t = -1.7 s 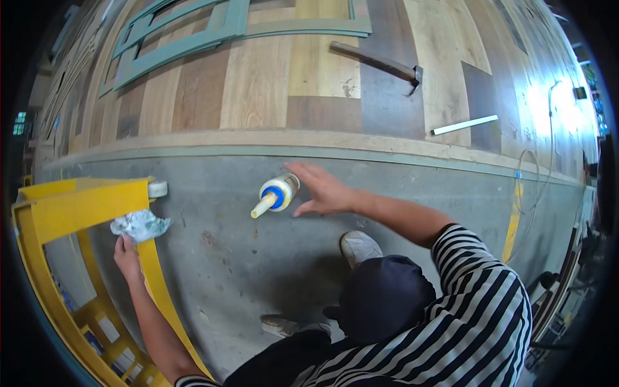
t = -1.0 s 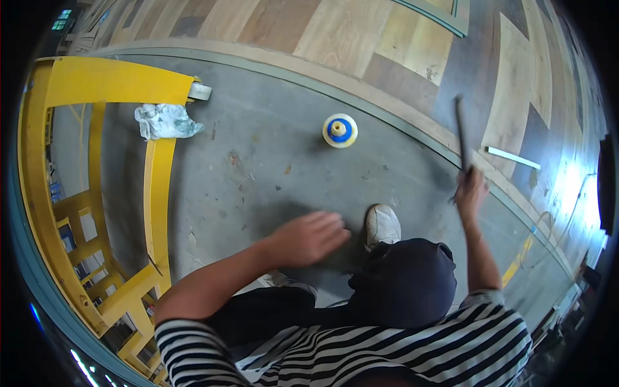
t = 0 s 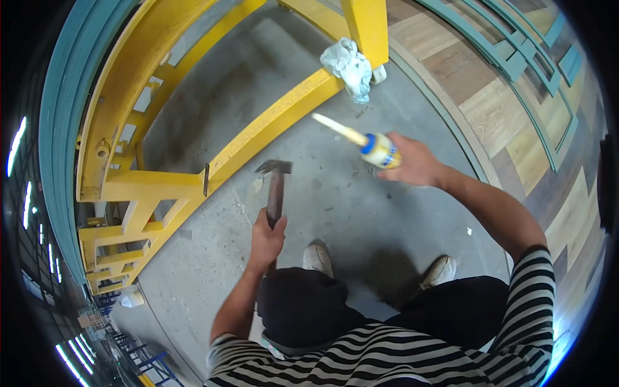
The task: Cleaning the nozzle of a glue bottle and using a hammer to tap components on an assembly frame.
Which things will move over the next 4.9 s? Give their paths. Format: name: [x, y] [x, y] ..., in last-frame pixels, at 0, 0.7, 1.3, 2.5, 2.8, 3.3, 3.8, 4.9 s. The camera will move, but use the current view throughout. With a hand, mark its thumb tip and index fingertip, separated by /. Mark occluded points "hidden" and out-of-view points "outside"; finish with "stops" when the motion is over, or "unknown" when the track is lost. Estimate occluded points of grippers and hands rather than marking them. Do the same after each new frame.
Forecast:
glue bottle with blue cap: [385, 154] [309, 117] [312, 117] [318, 120] [313, 120] [305, 114] [305, 118] [303, 131]
claw hammer with wooden handle: [275, 208] [248, 134] [244, 126] [259, 120] [249, 124] [249, 128] [243, 127] [245, 142]
left hand: [287, 217]/[280, 217] [274, 141]/[262, 125] [273, 133]/[254, 114] [283, 132]/[268, 116] [279, 135]/[264, 117] [274, 142]/[258, 125] [268, 142]/[251, 123] [273, 149]/[263, 134]
right hand: [384, 173]/[387, 142] [306, 129]/[328, 109] [307, 127]/[327, 110] [308, 118]/[311, 117] [306, 121]/[308, 116] [308, 129]/[323, 103] [309, 135]/[326, 114] [301, 139]/[311, 122]

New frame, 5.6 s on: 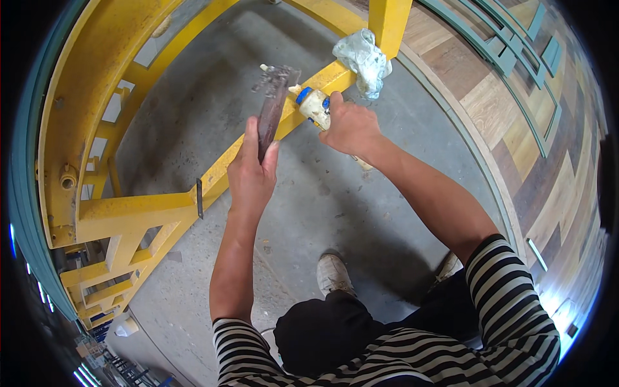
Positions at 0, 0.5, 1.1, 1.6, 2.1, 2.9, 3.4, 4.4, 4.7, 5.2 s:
glue bottle with blue cap: [322, 114] [321, 114] [327, 125] [334, 119] [325, 113] [319, 110] [332, 111] [435, 175] [466, 164] [500, 176]
claw hammer with wooden handle: [267, 128] [271, 118] [269, 149] [258, 143] [274, 122] [274, 127] [275, 128] [313, 231] [336, 231] [336, 231]
white cloth rag: [363, 61] [363, 61] [363, 61] [363, 61] [363, 61] [363, 61] [363, 61] [363, 61] [363, 61] [388, 67]
left hand: [277, 143]/[256, 114] [276, 139]/[257, 109] [280, 158]/[259, 135] [262, 150]/[247, 129] [277, 135]/[261, 107] [279, 135]/[262, 105] [280, 133]/[265, 105] [332, 205]/[331, 192] [404, 135]/[407, 133] [389, 44]/[377, 40]
right hand: [327, 133]/[339, 109] [331, 133]/[337, 109] [313, 124]/[322, 115] [321, 131]/[335, 112] [331, 130]/[341, 105] [336, 124]/[337, 100] [329, 127]/[342, 103] [425, 187]/[433, 155] [452, 176]/[463, 145] [491, 180]/[496, 154]

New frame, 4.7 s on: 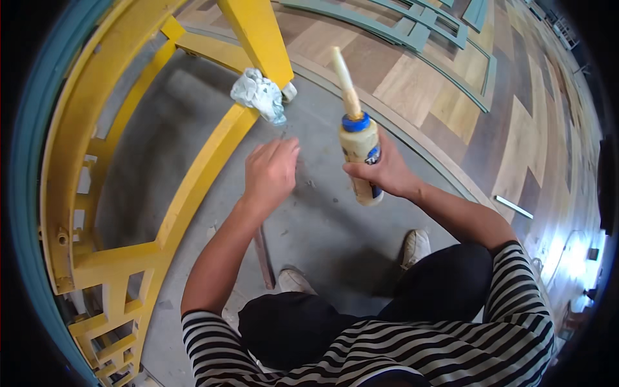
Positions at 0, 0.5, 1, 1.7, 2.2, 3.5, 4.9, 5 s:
glue bottle with blue cap: [362, 153] [401, 150] [395, 113] [395, 113] [399, 120] [397, 122] [384, 169] [370, 165]
white cloth rag: [259, 95] [274, 94] [340, 148] [342, 148] [325, 143] [309, 143] [346, 179] [335, 177]
left hand: [288, 151]/[291, 148] [263, 76]/[256, 75] [328, 53]/[350, 70] [350, 120]/[348, 118] [327, 109]/[321, 109] [344, 136]/[337, 131] [345, 163]/[333, 148] [334, 156]/[317, 145]
right hand: [348, 169]/[355, 137] [387, 159]/[392, 131] [389, 123]/[365, 91] [380, 127]/[379, 93] [383, 137]/[375, 100] [385, 138]/[383, 100] [375, 213]/[343, 163] [366, 207]/[339, 160]

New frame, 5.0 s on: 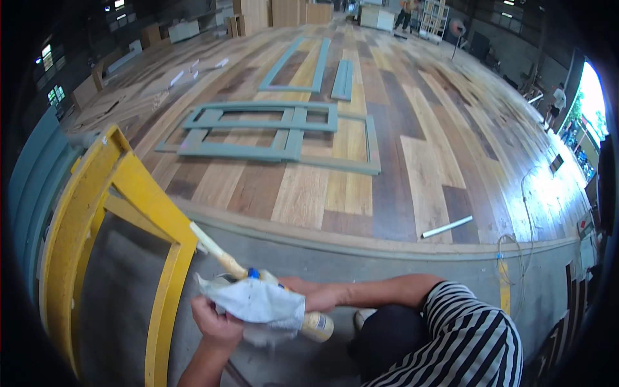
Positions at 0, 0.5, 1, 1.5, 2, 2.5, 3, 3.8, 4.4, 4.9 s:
glue bottle with blue cap: [274, 286] [324, 318] [321, 322] [338, 344] [343, 344] hidden hidden hidden hidden [210, 283]
white cloth rag: [253, 303] [269, 299] [278, 297] [298, 324] [290, 340] [316, 325] [310, 347] [307, 352] [304, 342] [273, 315]
left hand: [241, 292]/[227, 288] [254, 312]/[258, 306] [254, 284]/[256, 279] [257, 304]/[253, 303] [253, 329]/[254, 324] [253, 311]/[249, 312] [241, 348]/[239, 348] [242, 337]/[242, 335] [251, 329]/[250, 328] [252, 331]/[256, 319]
right hand: [279, 319]/[253, 289] [299, 321]/[273, 315] [274, 318]/[256, 293] [290, 337]/[265, 329] [282, 353]/[256, 339] [284, 367]/[247, 346] outside outside [295, 371]/[283, 370] [271, 321]/[253, 307]

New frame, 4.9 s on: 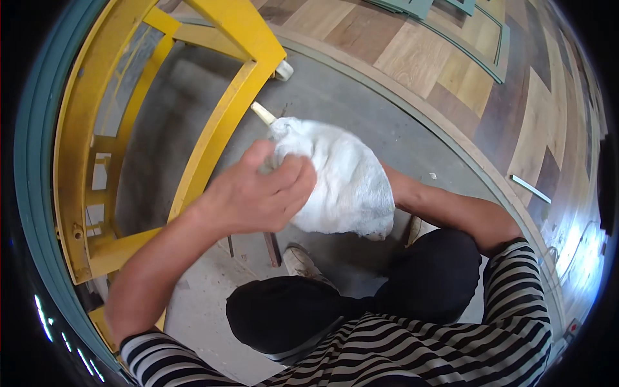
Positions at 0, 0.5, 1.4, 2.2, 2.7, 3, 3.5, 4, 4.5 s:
glue bottle with blue cap: [265, 115] [354, 139] [330, 146] [348, 145] [345, 166] [345, 166] [347, 146] [340, 164] [349, 194]
white cloth rag: [334, 179] [287, 173] [311, 119] [303, 158] [301, 160] [301, 160] [280, 147] [282, 41] [305, 142]
left hand: [298, 192]/[310, 177] [245, 177]/[254, 155] [305, 136]/[311, 119] [275, 139]/[283, 127] [293, 140]/[300, 130] [295, 137]/[303, 130] [232, 146]/[229, 145] [262, 133]/[278, 95] [304, 169]/[333, 145]
right hand: [327, 185]/[311, 159] [333, 145]/[345, 113] [310, 173]/[321, 123] [325, 150]/[334, 127] [342, 168]/[312, 147] [342, 161]/[313, 145] [323, 156]/[330, 128] [319, 171]/[324, 148] [328, 205]/[325, 185]

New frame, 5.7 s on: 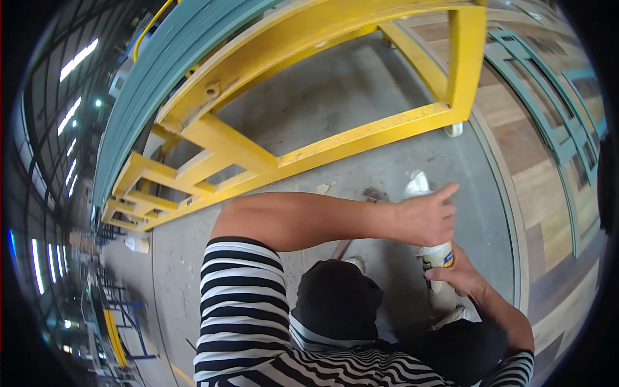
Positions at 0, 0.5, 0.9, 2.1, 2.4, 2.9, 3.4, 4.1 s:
glue bottle with blue cap: [438, 266] [398, 263] [381, 296] [402, 285] [412, 262] [420, 228] [427, 218] [432, 191]
white cloth rag: [420, 193] [374, 156] [378, 158] [363, 164] [381, 241] [277, 114] [372, 184] [379, 201]
left hand: [438, 232]/[438, 225] [394, 218]/[396, 211] [421, 255]/[415, 247] [392, 230]/[388, 225] [381, 221]/[405, 215] [253, 122]/[246, 107] [362, 179]/[371, 162] [389, 187]/[394, 168]
right hand: [428, 274]/[431, 245] [388, 252]/[390, 230] [387, 279]/[378, 276] [382, 261]/[383, 239] [391, 264]/[388, 243] [404, 233]/[408, 210] [416, 220]/[408, 193] [415, 205]/[436, 178]

